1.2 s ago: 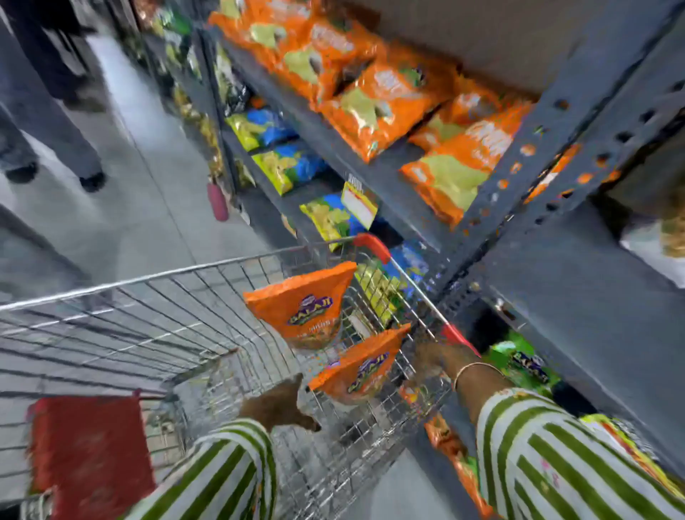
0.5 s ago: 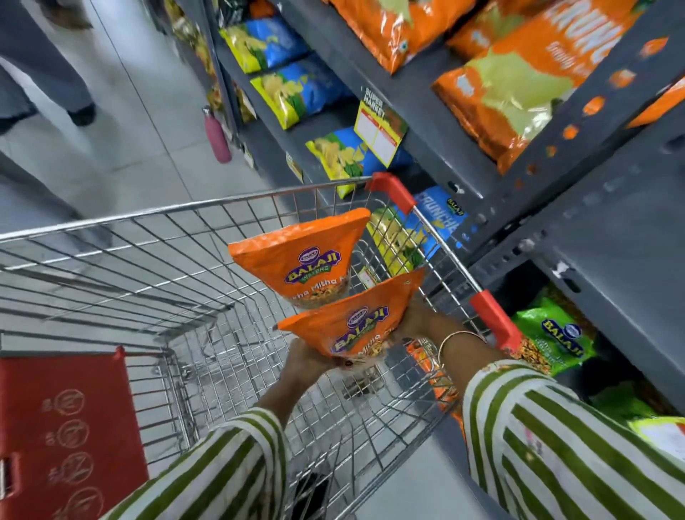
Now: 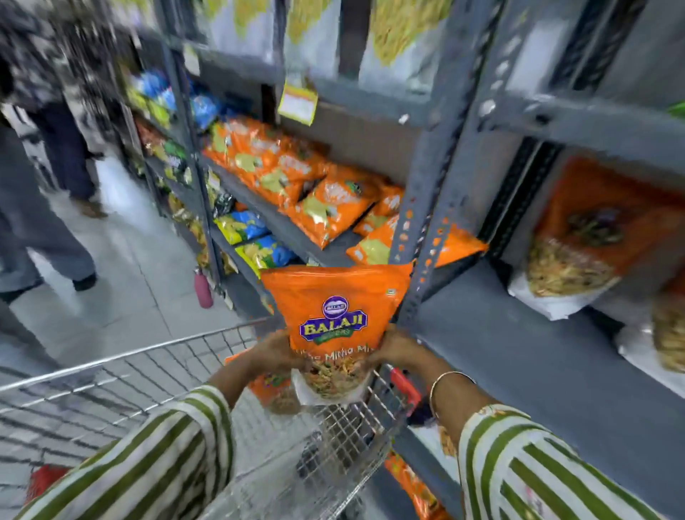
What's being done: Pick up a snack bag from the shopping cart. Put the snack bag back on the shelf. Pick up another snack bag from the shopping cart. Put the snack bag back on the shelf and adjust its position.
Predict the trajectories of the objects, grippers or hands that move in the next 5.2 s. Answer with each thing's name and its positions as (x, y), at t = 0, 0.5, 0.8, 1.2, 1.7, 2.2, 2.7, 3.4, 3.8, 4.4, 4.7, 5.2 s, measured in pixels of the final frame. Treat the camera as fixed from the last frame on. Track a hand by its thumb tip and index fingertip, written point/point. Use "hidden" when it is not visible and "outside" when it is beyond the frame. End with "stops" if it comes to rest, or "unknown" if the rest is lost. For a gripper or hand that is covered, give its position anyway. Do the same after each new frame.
orange Balaji snack bag: (335, 332) (487, 288) (521, 283) (539, 277) (570, 285) stops
orange Balaji snack bag: (268, 388) (268, 388) (268, 388) (268, 388) (268, 388) (268, 388) (274, 362) (336, 325) (566, 336) outside outside outside
left hand: (307, 370)/(313, 350) (450, 328)/(444, 307) (474, 318)/(470, 298) (486, 309)/(483, 289) (446, 329)/(442, 332) (267, 416)/(248, 407) (281, 409)/(269, 395) (316, 363)/(308, 336) (477, 357)/(457, 316) (646, 394)/(620, 358) (660, 407)/(634, 364) (666, 429)/(634, 389)
right hand: (360, 370)/(358, 336) (500, 335)/(496, 301) (527, 326)/(529, 302) (531, 323)/(536, 304) (497, 359)/(511, 371) (329, 392)/(334, 373) (304, 398)/(309, 377) (353, 361)/(360, 338) (526, 368)/(521, 333) outside outside outside

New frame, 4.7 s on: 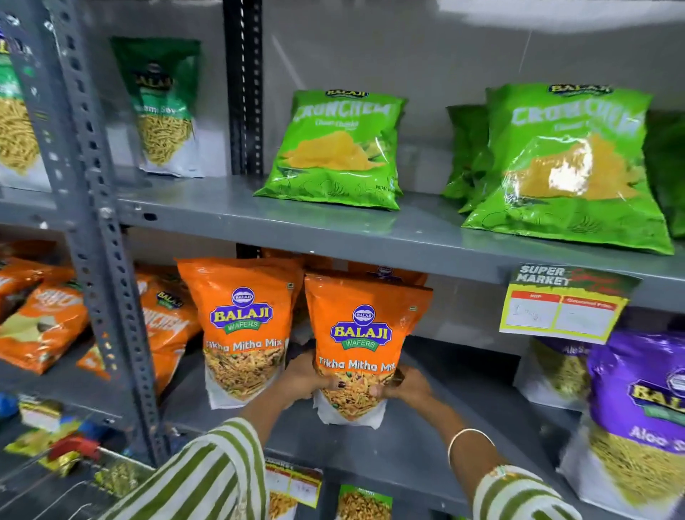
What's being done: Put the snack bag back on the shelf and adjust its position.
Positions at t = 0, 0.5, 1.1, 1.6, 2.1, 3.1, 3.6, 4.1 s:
orange Balaji snack bag: (243, 328) (243, 328) (243, 328) (243, 328) (243, 328) (243, 328) (233, 327) (224, 329)
orange Balaji snack bag: (360, 345) (366, 348) (364, 348) (375, 354) stops
left hand: (343, 385)/(332, 359) (351, 400)/(337, 378) (343, 355)/(327, 343) (350, 392)/(340, 377) (346, 393)/(335, 377) (271, 393)/(259, 414) (237, 366)/(221, 354) (216, 317)/(205, 309)
right hand: (366, 395)/(380, 367) (369, 412)/(384, 387) (385, 364)/(402, 344) (377, 408)/(387, 388) (372, 409)/(385, 389) (333, 443)/(350, 451) (250, 386)/(275, 355) (244, 319)/(271, 308)

